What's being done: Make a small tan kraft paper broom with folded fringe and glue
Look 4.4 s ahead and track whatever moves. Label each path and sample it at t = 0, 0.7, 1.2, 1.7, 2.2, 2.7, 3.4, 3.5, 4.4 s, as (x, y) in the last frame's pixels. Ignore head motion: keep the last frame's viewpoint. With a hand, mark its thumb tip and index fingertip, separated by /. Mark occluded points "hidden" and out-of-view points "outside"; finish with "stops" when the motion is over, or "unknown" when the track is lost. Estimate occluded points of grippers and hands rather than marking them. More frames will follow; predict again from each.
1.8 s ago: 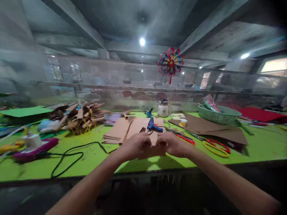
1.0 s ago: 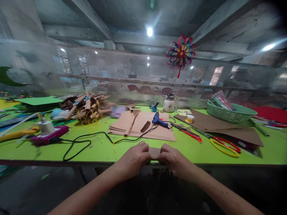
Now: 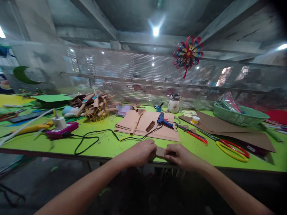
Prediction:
right hand: (167, 155)/(168, 158) (165, 154)/(166, 157) (168, 154)/(166, 156) (170, 154)/(168, 156) (170, 153)/(169, 156) (169, 154)/(169, 155) (169, 155)/(169, 155) (169, 154)/(168, 154) (169, 155)/(161, 154)

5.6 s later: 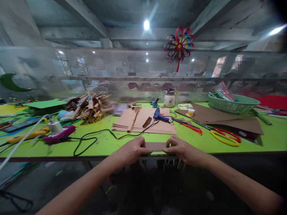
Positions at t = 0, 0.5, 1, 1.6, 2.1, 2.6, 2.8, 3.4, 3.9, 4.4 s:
left hand: (144, 152)/(153, 153) (142, 153)/(148, 154) (141, 155)/(149, 154) (148, 154)/(147, 155) (149, 153)/(149, 153) (151, 146)/(150, 148) (150, 146)/(151, 148) (148, 146)/(156, 148) (153, 146)/(155, 147) (155, 145)/(155, 147)
right hand: (173, 152)/(164, 154) (176, 153)/(165, 153) (176, 153)/(167, 156) (166, 151)/(167, 153) (165, 152)/(163, 152) (171, 146)/(169, 149) (166, 144)/(167, 148) (163, 148)/(163, 149) (161, 147)/(162, 149) (158, 145)/(160, 147)

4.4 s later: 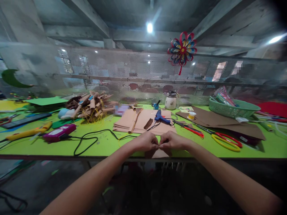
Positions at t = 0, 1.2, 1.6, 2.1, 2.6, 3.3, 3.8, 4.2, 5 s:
left hand: (157, 147)/(157, 148) (153, 150)/(155, 152) (151, 148)/(150, 150) (147, 150)/(147, 153) (147, 150)/(149, 153) (146, 153)/(148, 156) (157, 148)/(155, 148) (156, 149)/(154, 150) (158, 151)/(156, 151)
right hand: (160, 147)/(161, 149) (163, 149)/(167, 152) (163, 150)/(165, 150) (167, 151)/(168, 152) (171, 152)/(171, 154) (173, 153)/(169, 154) (173, 159)/(168, 155) (169, 150)/(167, 151) (166, 147)/(167, 152)

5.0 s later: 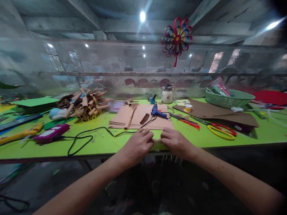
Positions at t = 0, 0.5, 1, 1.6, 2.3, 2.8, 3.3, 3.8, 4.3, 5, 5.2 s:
left hand: (154, 146)/(152, 146) (151, 146)/(158, 145) (150, 147)/(155, 148) (148, 147)/(158, 146) (147, 144)/(146, 149) (148, 144)/(147, 147) (149, 142)/(150, 145) (149, 142)/(150, 144) (144, 143)/(154, 144) (143, 145)/(148, 145) unknown
right hand: (162, 141)/(163, 146) (160, 146)/(155, 147) (161, 146)/(157, 148) (162, 146)/(154, 147) (161, 146)/(159, 149) (164, 144)/(163, 146) (164, 144)/(164, 146) (165, 144)/(163, 145) (166, 144)/(160, 144) (167, 144)/(159, 145) (168, 145)/(161, 146)

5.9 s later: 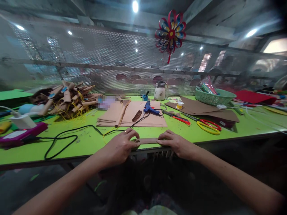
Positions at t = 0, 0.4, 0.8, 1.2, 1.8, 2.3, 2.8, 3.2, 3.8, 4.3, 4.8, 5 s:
small tan kraft paper piece: (149, 141) (149, 141) (150, 140) (148, 140) (147, 141) (147, 142) (144, 142) (143, 142) (144, 142) (143, 142) (144, 140) (142, 136)
left hand: (131, 146)/(139, 149) (136, 147)/(136, 152) (142, 142)/(142, 145) (142, 137)/(140, 140) (142, 138)/(144, 140) (144, 139)/(143, 140) (140, 141)/(140, 141) (139, 141)/(139, 140) (137, 140)/(138, 142) (139, 140)/(139, 141) (140, 138)/(141, 141) (138, 134)/(137, 137)
right hand: (170, 146)/(156, 144) (163, 145)/(160, 149) (158, 142)/(155, 143) (157, 137)/(152, 140) (150, 139)/(150, 140) (147, 138)/(148, 141) (148, 138)/(147, 141) (149, 139)/(150, 142) (149, 139)/(150, 143) (150, 140)/(149, 143) (151, 137)/(150, 141) (148, 133)/(146, 135)

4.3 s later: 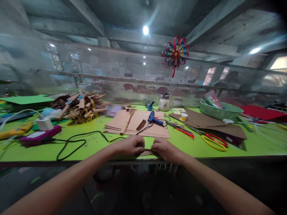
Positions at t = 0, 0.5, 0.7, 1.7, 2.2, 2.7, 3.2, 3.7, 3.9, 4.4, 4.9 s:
small tan kraft paper piece: (147, 152) (148, 150) (146, 145) (149, 152) (149, 152) (151, 152) (151, 152) (148, 151) stops
left hand: (143, 150)/(143, 151) (144, 148)/(145, 150) (143, 144)/(141, 146) (145, 150)/(146, 151) (143, 150)/(143, 153) (149, 149)/(146, 152) (150, 151)/(146, 154) (146, 148)/(144, 152) stops
right hand: (154, 151)/(153, 154) (155, 148)/(153, 151) (152, 143)/(150, 145) (156, 151)/(154, 154) (158, 151)/(157, 154) (153, 151)/(154, 153) (154, 151)/(155, 153) (156, 152)/(154, 154) (156, 152)/(155, 153) (154, 150)/(155, 153) (155, 148)/(154, 151)

